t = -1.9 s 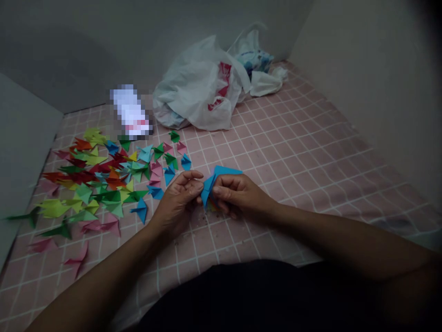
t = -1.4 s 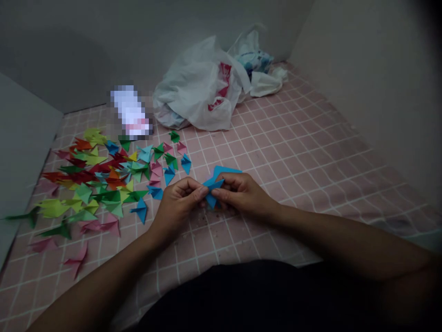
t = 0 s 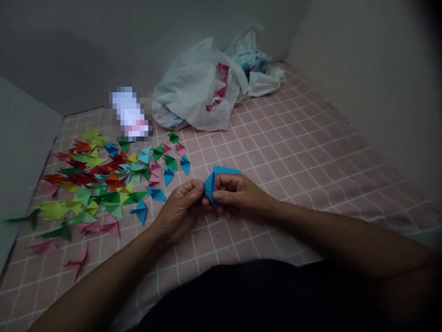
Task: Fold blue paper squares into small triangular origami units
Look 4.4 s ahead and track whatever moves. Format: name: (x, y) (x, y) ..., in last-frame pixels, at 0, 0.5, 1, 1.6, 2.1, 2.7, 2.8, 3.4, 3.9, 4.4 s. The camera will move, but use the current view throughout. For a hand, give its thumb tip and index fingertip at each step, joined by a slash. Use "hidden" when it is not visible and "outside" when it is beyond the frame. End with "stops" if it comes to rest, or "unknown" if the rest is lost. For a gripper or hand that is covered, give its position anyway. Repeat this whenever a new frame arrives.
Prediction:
folded blue origami paper: (211, 183) (210, 183) (210, 182) (210, 183) (208, 184) (192, 184) (178, 182) (178, 167) (179, 170) (179, 172)
left hand: (206, 183)/(205, 194) (208, 185)/(205, 196) (206, 183)/(202, 195) (207, 183)/(202, 194) (204, 182)/(198, 190) (190, 191)/(196, 192) (181, 187)/(190, 188) (180, 173)/(185, 178) stops
right hand: (209, 195)/(216, 198) (209, 196)/(218, 198) (208, 199)/(215, 200) (207, 197)/(214, 198) (205, 194)/(210, 197) (197, 197)/(205, 208) (186, 195)/(197, 205) (180, 173)/(193, 179) stops

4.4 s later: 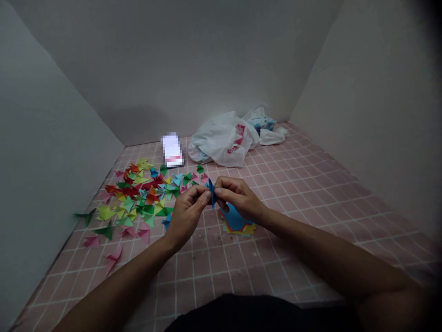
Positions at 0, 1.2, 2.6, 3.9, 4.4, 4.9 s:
folded blue origami paper: (211, 191) (211, 191) (209, 195) (214, 199) (216, 201) (212, 199)
left hand: (212, 193)/(213, 198) (212, 194)/(214, 199) (203, 194)/(207, 195) (212, 189)/(211, 195) stops
right hand: (213, 190)/(221, 198) (214, 188)/(219, 193) (217, 197)/(214, 195) (218, 195)/(209, 191) (217, 197)/(208, 190) (218, 197)/(209, 185)

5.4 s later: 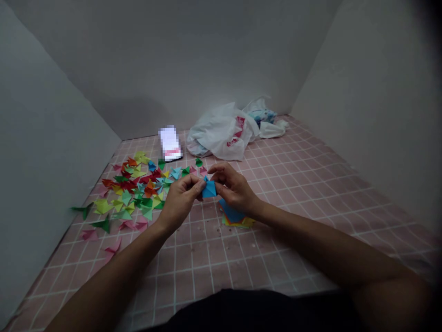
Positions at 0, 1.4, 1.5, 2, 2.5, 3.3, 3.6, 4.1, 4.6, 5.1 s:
folded blue origami paper: (209, 189) (207, 181) stops
left hand: (207, 181)/(204, 191) (209, 184)/(206, 187) (208, 184)/(206, 188) (206, 182)/(204, 185) (207, 183)/(204, 187) (208, 184)/(206, 190) (213, 189)/(208, 196) (212, 187)/(208, 197) stops
right hand: (213, 186)/(209, 174) (209, 183)/(213, 186) (209, 183)/(213, 185) (208, 183)/(212, 186) (209, 183)/(212, 185) (210, 182)/(215, 188) (208, 184)/(213, 185) (209, 182)/(215, 188) (212, 176)/(216, 182) (209, 182)/(214, 185)

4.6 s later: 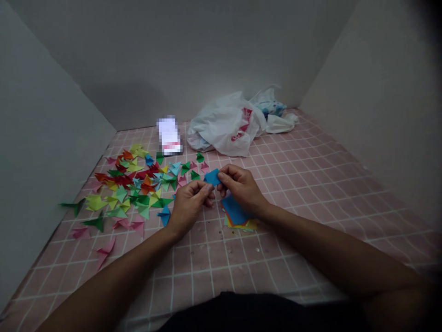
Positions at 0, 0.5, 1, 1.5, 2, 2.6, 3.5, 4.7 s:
left hand: (214, 184)/(212, 193) (211, 184)/(208, 193) (209, 183)/(207, 189) (208, 179)/(206, 187) (207, 178)/(205, 183) (207, 178)/(205, 184) (209, 183)/(200, 180) (210, 185)/(203, 182)
right hand: (215, 174)/(219, 181) (212, 180)/(217, 184) (211, 183)/(216, 186) (212, 180)/(218, 188) (212, 179)/(215, 179) (211, 179)/(213, 182) (208, 186)/(214, 184) (209, 187)/(215, 186)

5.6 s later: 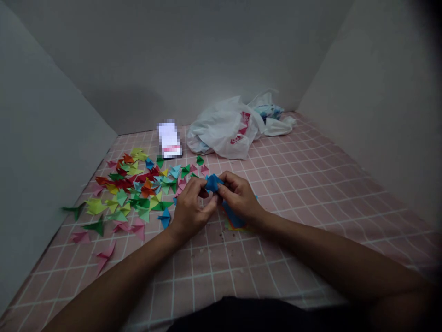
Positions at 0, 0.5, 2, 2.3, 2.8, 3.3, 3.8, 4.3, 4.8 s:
folded blue origami paper: (214, 183) (213, 182) (211, 188) (212, 189) (215, 194) (215, 195) (211, 191) (209, 185) (212, 187)
left hand: (213, 194)/(212, 191) (209, 189)/(210, 189) (210, 187)/(202, 180) (210, 188)/(202, 180) (215, 192)/(208, 182) (216, 192)/(210, 186) (213, 188)/(205, 184) (210, 185)/(204, 181) (213, 187)/(206, 178)
right hand: (212, 187)/(217, 190) (211, 189)/(215, 192) (213, 185)/(214, 188) (213, 183)/(215, 189) (214, 186)/(218, 192) (211, 187)/(217, 190) (211, 187)/(212, 180) (215, 185)/(214, 176) (217, 191)/(213, 180)

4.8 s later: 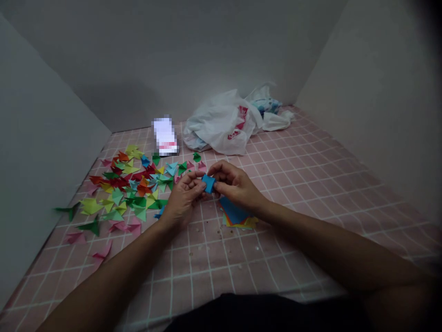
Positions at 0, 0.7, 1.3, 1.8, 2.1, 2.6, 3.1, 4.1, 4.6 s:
folded blue origami paper: (209, 184) (207, 183) (207, 181) (205, 188) (207, 185) (209, 186) (205, 180) (203, 188) (203, 196)
left hand: (210, 183)/(203, 174) (210, 184)/(199, 173) (215, 184)/(208, 193) (210, 181)/(205, 190) (211, 182)/(207, 192) (215, 186)/(208, 195) (208, 185)/(204, 196) (211, 193)/(205, 194) (215, 207)/(208, 202)
right hand: (214, 187)/(210, 176) (207, 179)/(215, 187) (208, 179)/(217, 189) (204, 185)/(216, 193) (208, 183)/(216, 191) (210, 181)/(217, 190) (207, 185)/(215, 193) (203, 186)/(213, 192) (211, 203)/(217, 203)

